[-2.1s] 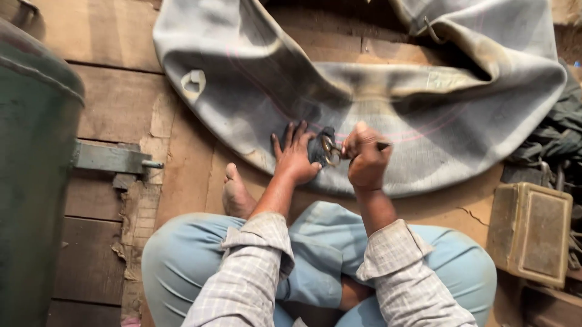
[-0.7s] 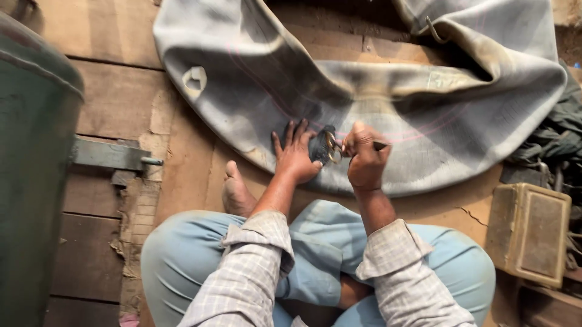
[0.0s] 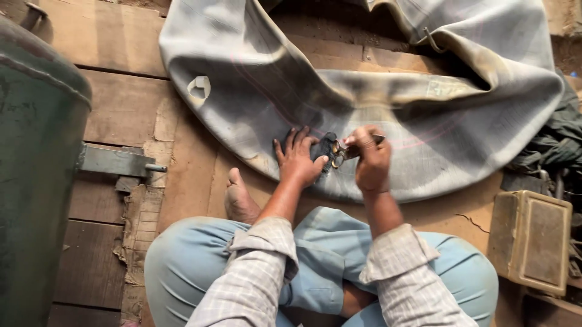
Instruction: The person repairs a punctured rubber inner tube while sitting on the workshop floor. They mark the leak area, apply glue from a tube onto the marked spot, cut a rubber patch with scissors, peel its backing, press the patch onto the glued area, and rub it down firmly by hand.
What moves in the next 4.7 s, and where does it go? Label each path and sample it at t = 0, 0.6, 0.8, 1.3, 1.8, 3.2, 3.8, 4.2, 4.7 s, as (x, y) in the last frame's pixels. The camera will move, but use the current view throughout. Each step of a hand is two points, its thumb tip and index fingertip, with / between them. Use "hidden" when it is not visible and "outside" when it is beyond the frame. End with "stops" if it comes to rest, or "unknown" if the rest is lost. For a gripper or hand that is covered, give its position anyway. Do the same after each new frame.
metal scissors with brass handles: (350, 149) (358, 143) (357, 141) (373, 150) (411, 165) (411, 165) (411, 165) (390, 155) (367, 149)
left hand: (325, 160)/(316, 141) (324, 160)/(315, 143) (323, 160)/(315, 141) (325, 159)/(316, 139) (327, 170)/(318, 125) (329, 167)/(319, 124) (327, 167)/(324, 127) (328, 162)/(325, 130) (331, 146)/(322, 134)
right hand: (362, 127)/(358, 138) (379, 124)/(370, 131) (390, 112)/(384, 139) (386, 113)/(383, 141) (340, 143)/(339, 136) (332, 137)/(333, 136) (330, 140)/(345, 120) (372, 161)/(376, 148) (346, 150)/(352, 145)

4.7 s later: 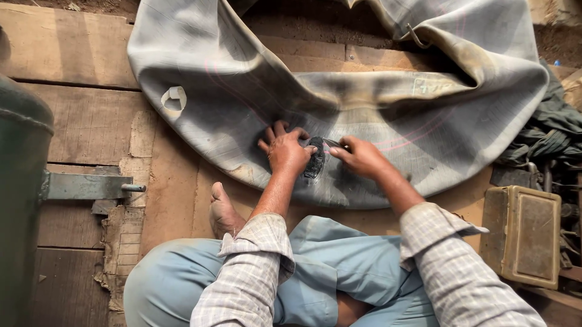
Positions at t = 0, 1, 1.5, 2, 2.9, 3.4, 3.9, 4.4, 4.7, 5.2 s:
metal scissors with brass handles: (353, 153) (356, 167) (356, 157) (350, 142) (371, 170) (366, 167) (361, 170) stops
left hand: (317, 152)/(307, 140) (311, 150)/(303, 132) (312, 148)/(303, 130) (316, 147)/(301, 127) (316, 148)/(300, 128) (316, 149)/(304, 127) (308, 140)/(305, 127) (310, 138)/(305, 134) stops
right hand: (333, 155)/(338, 149) (319, 155)/(319, 144) (318, 146)/(327, 140) (324, 139)/(339, 127) (324, 144)/(331, 148) (321, 143)/(326, 144) (327, 142)/(330, 152) stops

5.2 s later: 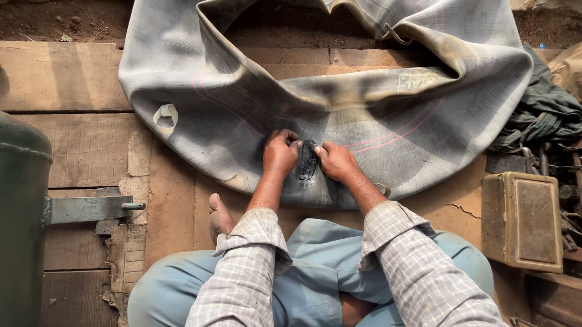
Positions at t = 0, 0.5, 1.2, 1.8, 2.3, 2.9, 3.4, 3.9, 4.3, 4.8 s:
metal scissors with brass handles: (353, 172) (354, 175) (355, 173) (354, 170) (358, 186) (354, 195) (356, 192) (360, 181) (358, 171) (356, 172)
left hand: (300, 141)/(296, 139) (305, 144)/(296, 138) (300, 141)/(294, 136) (300, 153)/(297, 138) (297, 204)/(297, 149) (296, 209)/(296, 148) stops
right hand: (316, 147)/(323, 152) (319, 150)/(325, 155) (313, 147)/(320, 149) (311, 146)/(317, 147) (307, 183)/(315, 180) (307, 185)/(313, 183) (304, 185)/(311, 185) (310, 159)/(320, 161) (308, 155)/(317, 156) (308, 152)/(318, 153)

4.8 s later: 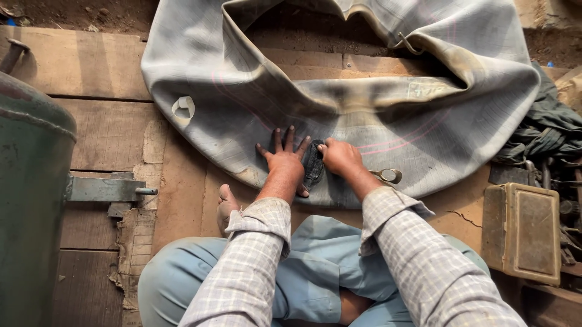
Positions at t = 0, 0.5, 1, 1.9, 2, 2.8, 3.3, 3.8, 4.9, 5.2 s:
metal scissors with brass handles: (366, 169) (362, 169) (359, 169) (371, 175) (365, 173) (366, 189) (371, 189) (362, 192) (371, 172) (552, 192)
right hand: (321, 146)/(330, 149) (316, 148)/(324, 150) (318, 144)/(326, 150) (319, 158)/(323, 152) (317, 160)/(325, 161) (314, 177)/(323, 178) (319, 179)/(328, 180) (315, 176)/(322, 178) (350, 146)/(356, 148) (547, 182)/(558, 183)

